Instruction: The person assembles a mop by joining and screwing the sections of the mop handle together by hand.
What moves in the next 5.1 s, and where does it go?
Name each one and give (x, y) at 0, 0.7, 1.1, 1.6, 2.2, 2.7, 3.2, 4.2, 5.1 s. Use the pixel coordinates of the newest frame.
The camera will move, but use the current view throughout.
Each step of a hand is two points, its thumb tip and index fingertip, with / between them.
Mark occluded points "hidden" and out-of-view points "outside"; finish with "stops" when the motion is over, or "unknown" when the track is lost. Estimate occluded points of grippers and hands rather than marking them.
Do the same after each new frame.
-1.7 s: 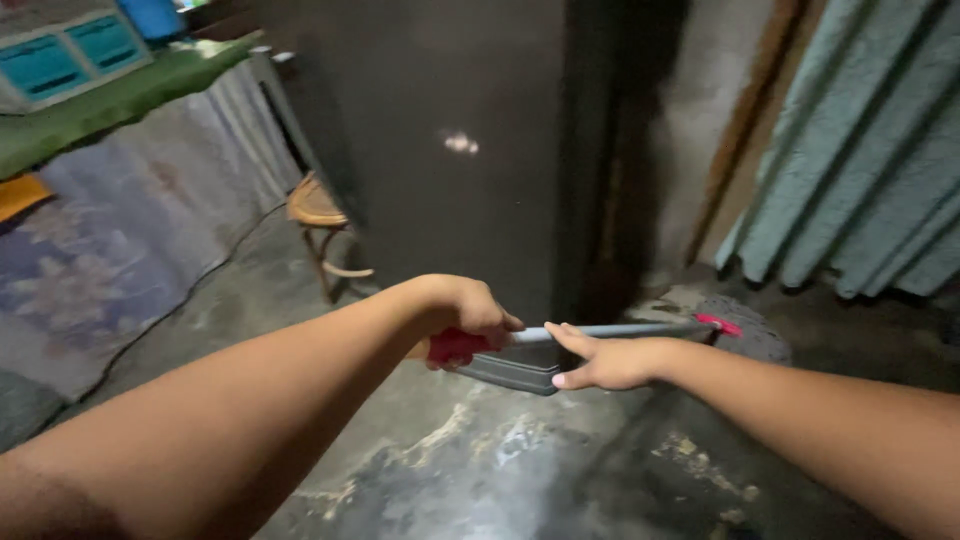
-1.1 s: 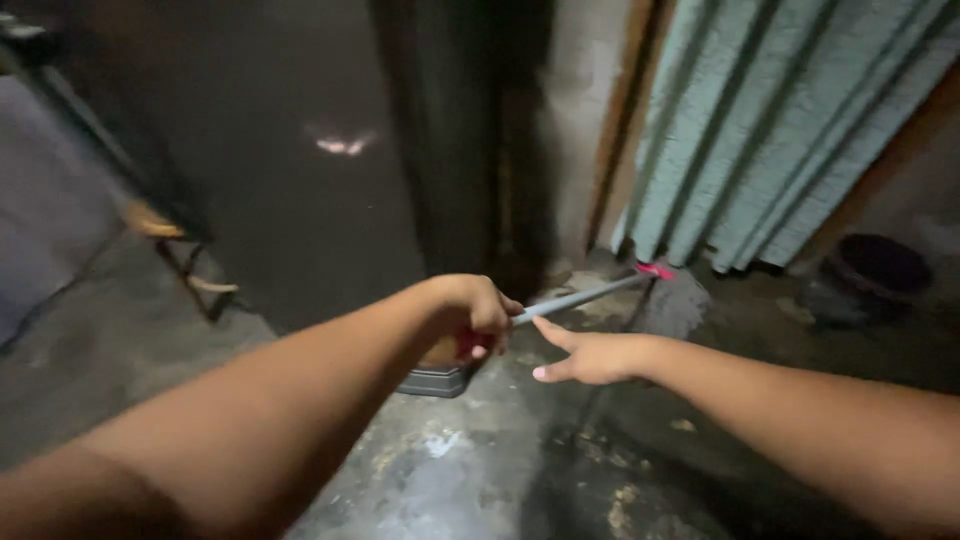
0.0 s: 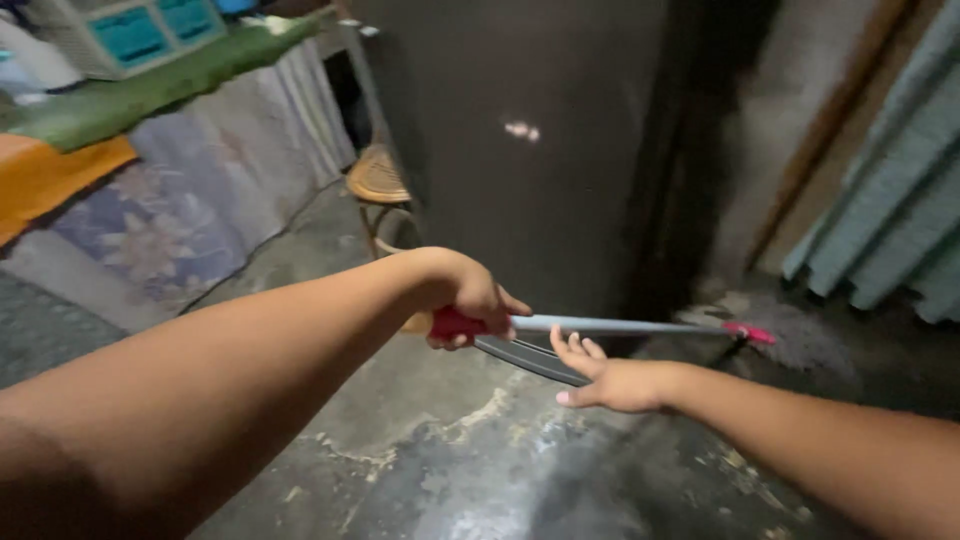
mop with gray pole and pink grip: (594, 324) (562, 321) (592, 338) (487, 382) (531, 373) (617, 340) (682, 323) (436, 379) (463, 497)
left hand: (508, 342)/(531, 320) (462, 360)/(498, 327) (514, 375)/(560, 339) (422, 434)/(478, 389) (492, 413)/(496, 398) (602, 369)/(603, 352) (664, 343)/(651, 349) (382, 410)/(408, 393) outside/(435, 535)
right hand: (558, 401)/(555, 331) (534, 383)/(522, 325) (587, 362)/(603, 289) (500, 360)/(517, 383) (540, 357)/(557, 372) (622, 329)/(623, 344) (692, 358)/(688, 316) (439, 403)/(436, 362) (460, 518)/(464, 481)

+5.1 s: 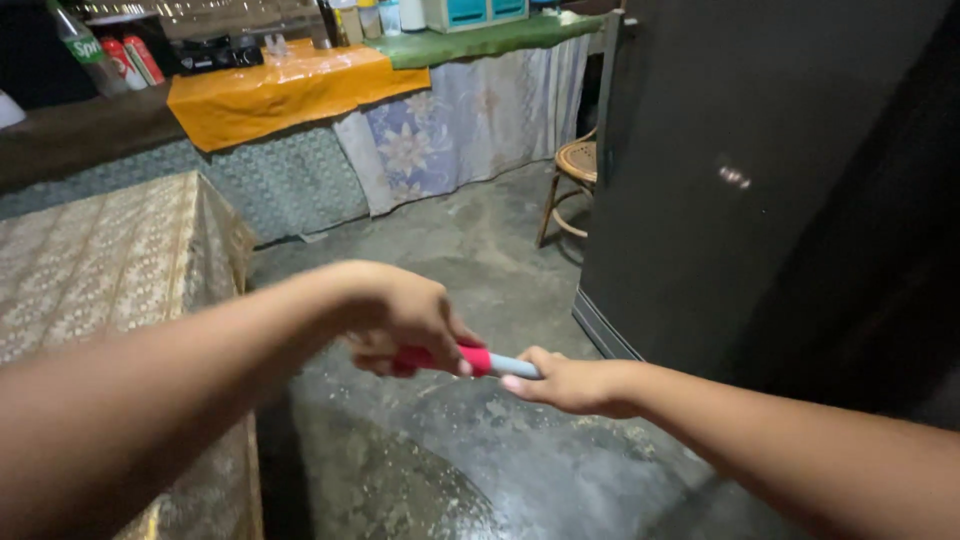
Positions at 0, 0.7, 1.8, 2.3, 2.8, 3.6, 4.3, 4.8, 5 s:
mop with gray pole and pink grip: (513, 368) (588, 374) (422, 265) (525, 315) (456, 220) (451, 197) (678, 339) outside (877, 525)
left hand: (466, 378)/(485, 366) (551, 390)/(560, 380) (357, 244)/(390, 243) (466, 306)/(499, 302) (384, 197)/(402, 195) (397, 168)/(408, 151) (626, 295)/(639, 280) (807, 449)/(810, 449) (787, 422)/(795, 421)
right hand: (503, 384)/(518, 380) (583, 400)/(586, 386) (445, 288)/(445, 277) (542, 334)/(543, 331) (472, 242)/(490, 245) (466, 221)/(483, 231) (687, 370)/(706, 385) outside outside

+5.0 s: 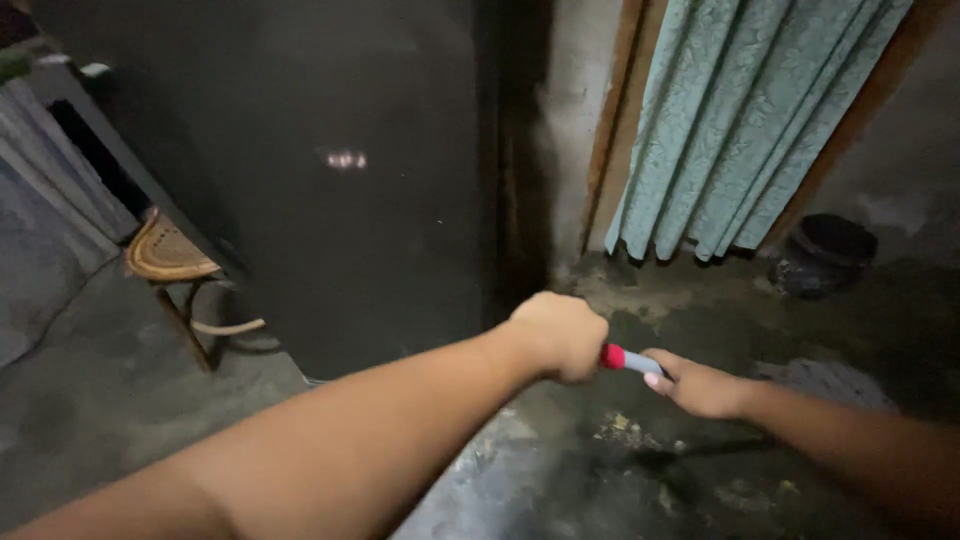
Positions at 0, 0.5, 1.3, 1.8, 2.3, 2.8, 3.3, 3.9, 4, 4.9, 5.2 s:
mop with gray pole and pink grip: (641, 363) (366, 361) (231, 366) (522, 385) (657, 443) (477, 383) (238, 311) (339, 327) (376, 345) outside outside
left hand: (577, 367)/(572, 358) (260, 376)/(282, 342) (69, 373)/(106, 324) (450, 386)/(455, 372) (574, 444)/(599, 436) (411, 385)/(431, 372) (134, 301)/(198, 305) (257, 312)/(302, 311) (300, 332)/(339, 331) outside outside
right hand: (646, 379)/(637, 361) (392, 375)/(390, 358) (277, 408)/(272, 358) (540, 428)/(550, 388) (680, 469)/(686, 435) (469, 388)/(497, 390) (263, 318)/(310, 336) (351, 333)/(392, 353) (387, 351)/(426, 367) outside outside/(809, 517)

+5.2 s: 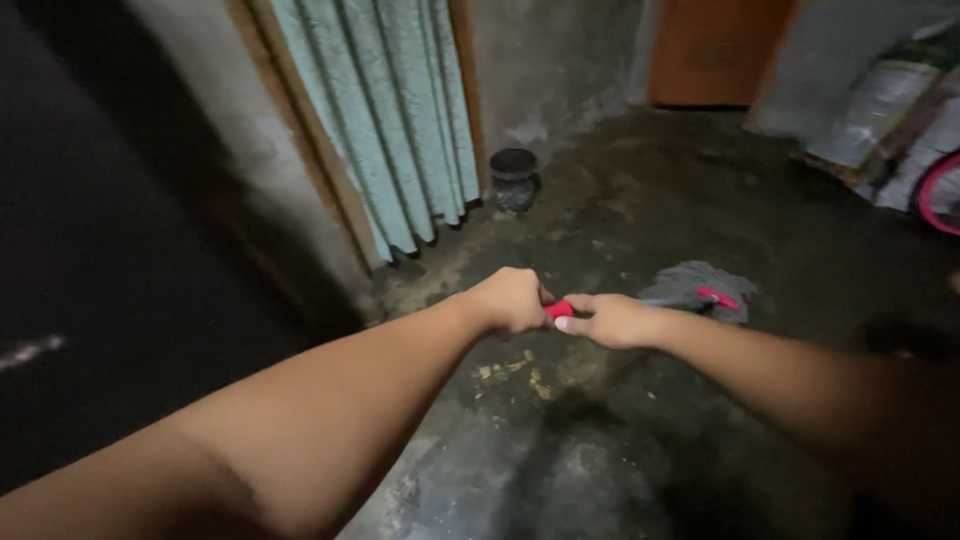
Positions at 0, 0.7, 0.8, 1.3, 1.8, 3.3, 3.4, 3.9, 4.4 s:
mop with gray pole and pink grip: (573, 309) (315, 359) (268, 377) (273, 402) (562, 346) (271, 459) (281, 454) (533, 350) (708, 309)
left hand: (551, 326)/(555, 308) (237, 392)/(284, 374) (165, 420)/(228, 400) (185, 447)/(227, 411) (530, 368)/(537, 346) (102, 518)/(182, 469) (130, 503)/(202, 458) (476, 364)/(506, 347) (651, 341)/(637, 334)
right hand: (561, 324)/(562, 298) (297, 370)/(330, 350) (260, 383)/(305, 365) (264, 410)/(304, 384) (535, 359)/(531, 328) (279, 487)/(274, 430) (288, 495)/(267, 430) (531, 382)/(526, 338) (667, 359)/(664, 304)

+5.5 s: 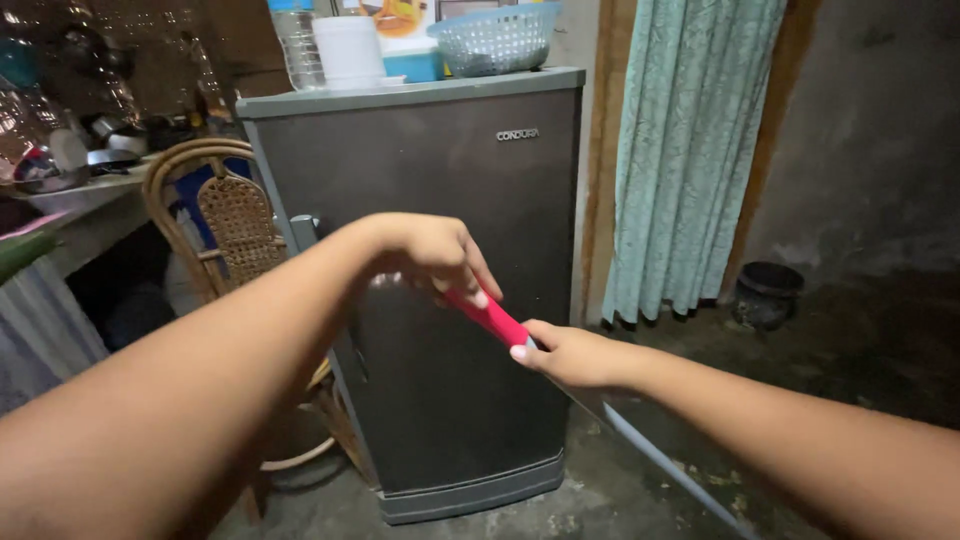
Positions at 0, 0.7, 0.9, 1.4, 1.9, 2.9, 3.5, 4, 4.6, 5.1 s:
mop with gray pole and pink grip: (525, 341) (675, 303) (737, 349) outside (807, 413) (674, 380) outside (952, 481) (615, 366) (559, 390)
left hand: (473, 301)/(491, 300) (632, 234)/(642, 233) (693, 299)/(700, 296) outside (756, 393)/(769, 385) (631, 342)/(641, 337) outside (893, 444)/(912, 447) (574, 328)/(588, 331) (503, 347)/(514, 352)
right hand: (514, 352)/(516, 349) (649, 325)/(649, 278) (708, 374)/(706, 328) outside (777, 429)/(785, 419) (651, 403)/(669, 386) outside (899, 497)/(899, 468) (611, 372)/(600, 358) (559, 395)/(548, 376)

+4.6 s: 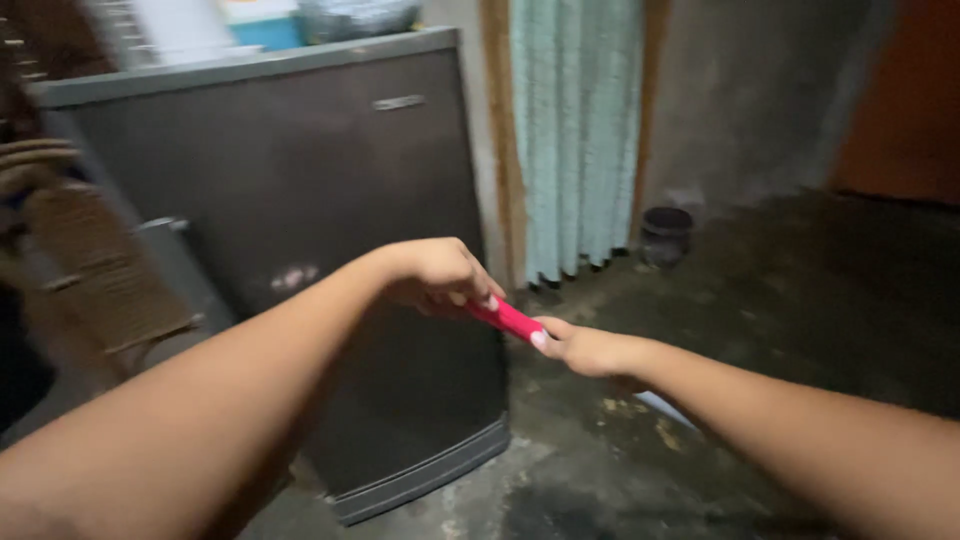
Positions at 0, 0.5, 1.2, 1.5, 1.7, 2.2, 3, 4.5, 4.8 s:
mop with gray pole and pink grip: (533, 332) (485, 363) (737, 339) (877, 365) (879, 355) (751, 329) (457, 340) (906, 294) (848, 313)
left hand: (487, 304)/(502, 305) (424, 334)/(436, 336) (683, 321)/(693, 322) (792, 337)/(787, 342) (790, 334)/(780, 330) (670, 286)/(668, 285) (389, 296)/(387, 300) (873, 304)/(839, 300) (796, 325)/(771, 319)
right hand: (531, 337)/(523, 325) (485, 368)/(476, 351) (714, 351)/(708, 335) (808, 373)/(832, 340) (818, 383)/(834, 352) (707, 370)/(718, 314) (473, 407)/(475, 333) (856, 344)/(888, 309) (835, 346)/(875, 313)

